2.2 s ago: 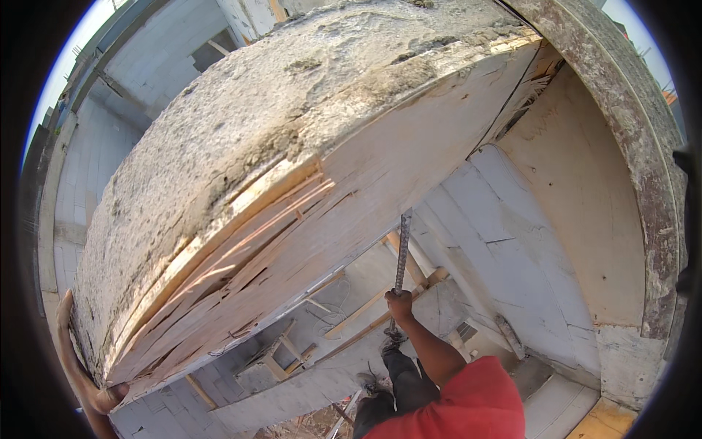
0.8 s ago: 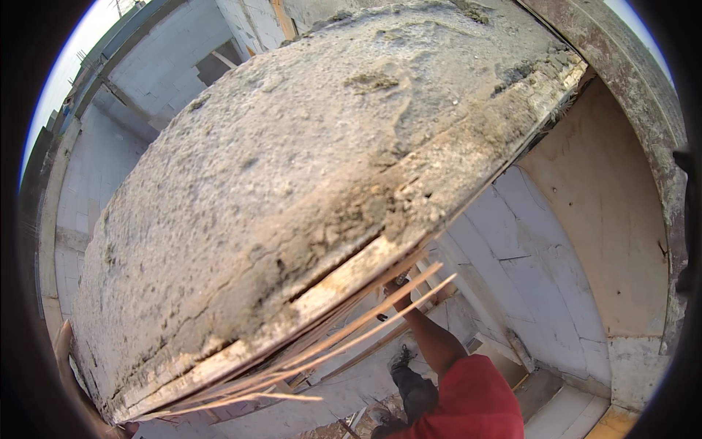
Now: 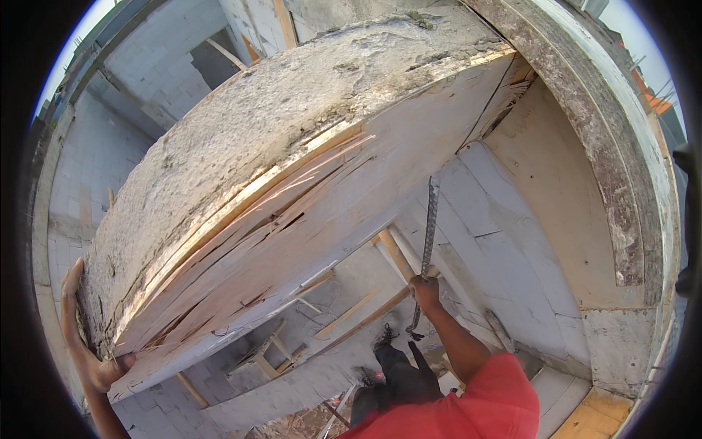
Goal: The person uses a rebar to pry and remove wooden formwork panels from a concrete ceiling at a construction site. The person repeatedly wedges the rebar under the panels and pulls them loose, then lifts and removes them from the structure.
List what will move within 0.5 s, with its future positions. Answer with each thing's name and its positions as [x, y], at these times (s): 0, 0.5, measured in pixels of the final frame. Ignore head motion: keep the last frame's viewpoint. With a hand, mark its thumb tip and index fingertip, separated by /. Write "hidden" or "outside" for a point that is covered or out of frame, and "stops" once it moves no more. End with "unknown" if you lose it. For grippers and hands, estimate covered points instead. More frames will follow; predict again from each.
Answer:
ribbed steel rebar crowbar: [427, 258] [413, 220]
right hand: [410, 280]/[412, 285] [394, 234]/[396, 241]

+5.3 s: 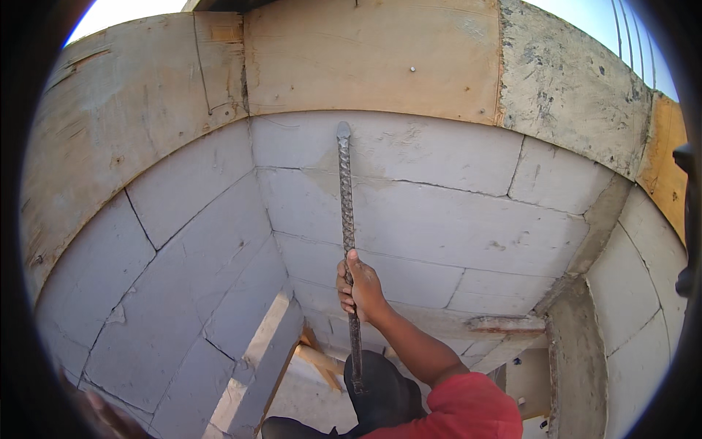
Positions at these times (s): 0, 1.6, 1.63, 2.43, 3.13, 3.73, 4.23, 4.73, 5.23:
ribbed steel rebar crowbar: [350, 247] [439, 231] [440, 232] [470, 236] [402, 241] [355, 249] [428, 363] [517, 209] [470, 224]
long cement-stained gray plank: [225, 4] [225, 4] [225, 4] [225, 4] [225, 4] [225, 4] [225, 4] outside hidden
left hand: [108, 380]/[65, 343] [416, 335]/[414, 353] [417, 334]/[415, 350] [441, 335]/[434, 355] [381, 342]/[388, 354] [316, 355]/[315, 351] outside/[275, 48] outside/[345, 5] outside
right hand: [355, 249]/[343, 277] [447, 245]/[423, 277] [449, 249]/[425, 279] [482, 235]/[456, 276] [403, 255]/[387, 286] [375, 295]/[409, 311] [477, 401]/[503, 389] [501, 258]/[523, 266] [484, 238]/[506, 246]

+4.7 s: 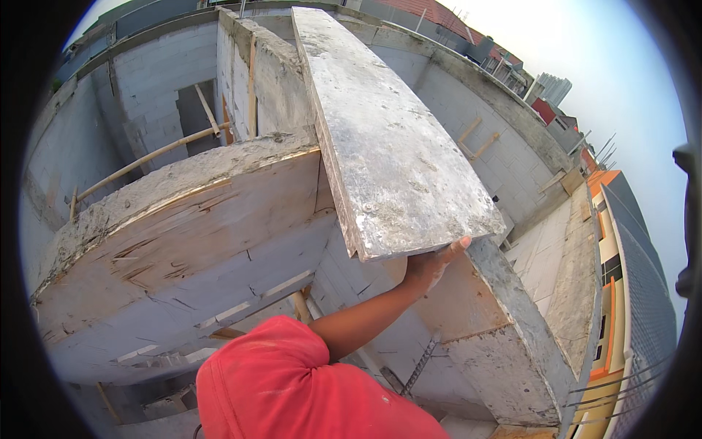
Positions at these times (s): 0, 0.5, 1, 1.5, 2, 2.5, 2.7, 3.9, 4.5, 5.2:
ribbed steel rebar crowbar: [418, 370] [393, 355] [391, 337] [365, 323] [375, 322] [360, 323] [367, 330] [448, 402] [500, 389] [465, 343]
long cement-stained gray plank: [378, 137] [363, 112] [242, 115] [235, 124] [203, 88] [245, 34] [263, 30] [257, 53] stops
left hand: [463, 236]/[442, 217] [434, 188]/[415, 163] [158, 182]/[174, 164] [182, 225]/[180, 235] [92, 159]/[101, 178] [194, 17]/[170, 44] [227, 16]/[208, 35] [433, 397]/[465, 335] [462, 375]/[468, 345] [460, 317]/[469, 311]
right hand: [384, 378]/[392, 387] [388, 366]/[396, 375] [372, 358]/[380, 366] [366, 348]/[375, 357] [363, 346]/[370, 356] [357, 342]/[363, 354] [364, 349]/[372, 360] [445, 411]/[455, 416] [590, 423]/[585, 438] [488, 416]/[493, 426]

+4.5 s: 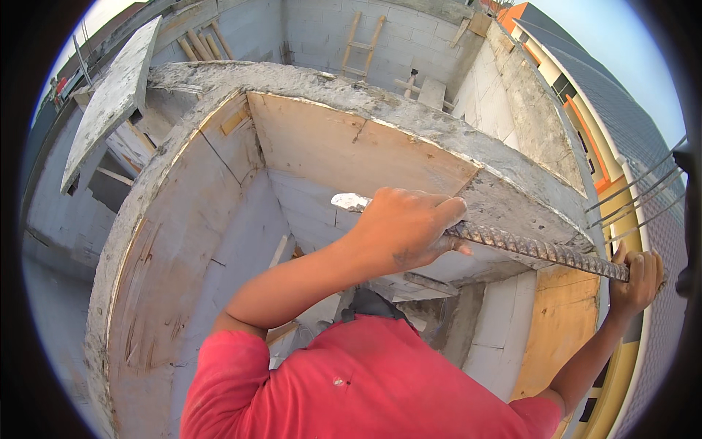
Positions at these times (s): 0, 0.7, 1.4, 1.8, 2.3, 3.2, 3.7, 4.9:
ribbed steel rebar crowbar: [510, 243] [451, 212] [393, 196] [438, 210] [436, 199] [442, 197] [454, 189] [323, 237]
left hand: [460, 248]/[445, 214] [426, 191]/[430, 180] [408, 201]/[389, 197] [434, 192]/[425, 197] [432, 179]/[425, 186] [435, 172]/[435, 186] [446, 163]/[449, 176] [226, 228]/[228, 232]
right hand: [627, 241]/[632, 260] [520, 271]/[531, 278] [413, 266]/[417, 270] [484, 290]/[495, 295] [490, 259]/[506, 272] [540, 258]/[530, 242] [560, 248]/[547, 271] [508, 175]/[497, 231]

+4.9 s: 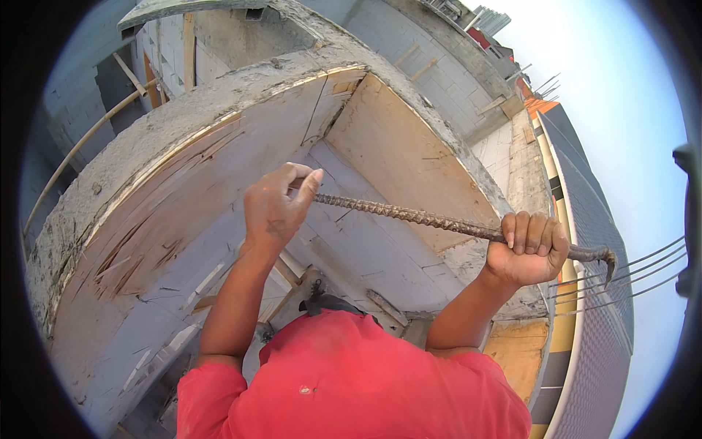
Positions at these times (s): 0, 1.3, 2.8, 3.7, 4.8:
ribbed steel rebar crowbar: [450, 224] [531, 313] [401, 319] [415, 336] [380, 299]
left hand: [321, 177]/[310, 180] [202, 68]/[179, 67] [427, 269]/[410, 282] [428, 271]/[425, 275] [400, 281]/[381, 271]
right hand: [562, 230]/[544, 256] [612, 355]/[606, 358] [398, 311]/[394, 318] [424, 314]/[418, 312] [356, 337]/[363, 334]

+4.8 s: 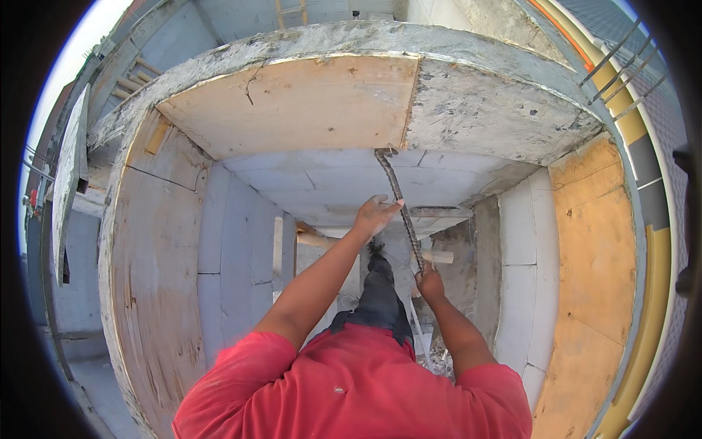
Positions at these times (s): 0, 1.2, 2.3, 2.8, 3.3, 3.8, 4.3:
ribbed steel rebar crowbar: [408, 225] [397, 230] [377, 229] [370, 228] [383, 216] [378, 222] [377, 221]
tan plywood formwork panel: [296, 106] [296, 106] [316, 111] [318, 109] [314, 110] [312, 110] [301, 118]
left hand: [401, 201]/[384, 201] [404, 196]/[397, 203] [402, 14]/outside [439, 17]/[393, 17] [421, 17]/[376, 33] [416, 17]/[373, 29] outside/[360, 11]
right hand: [418, 274]/[424, 265] [398, 293]/[401, 302] [379, 251]/[381, 255] [370, 249]/[372, 245] [387, 239]/[389, 243] [378, 239]/[381, 241] [380, 229]/[382, 230]

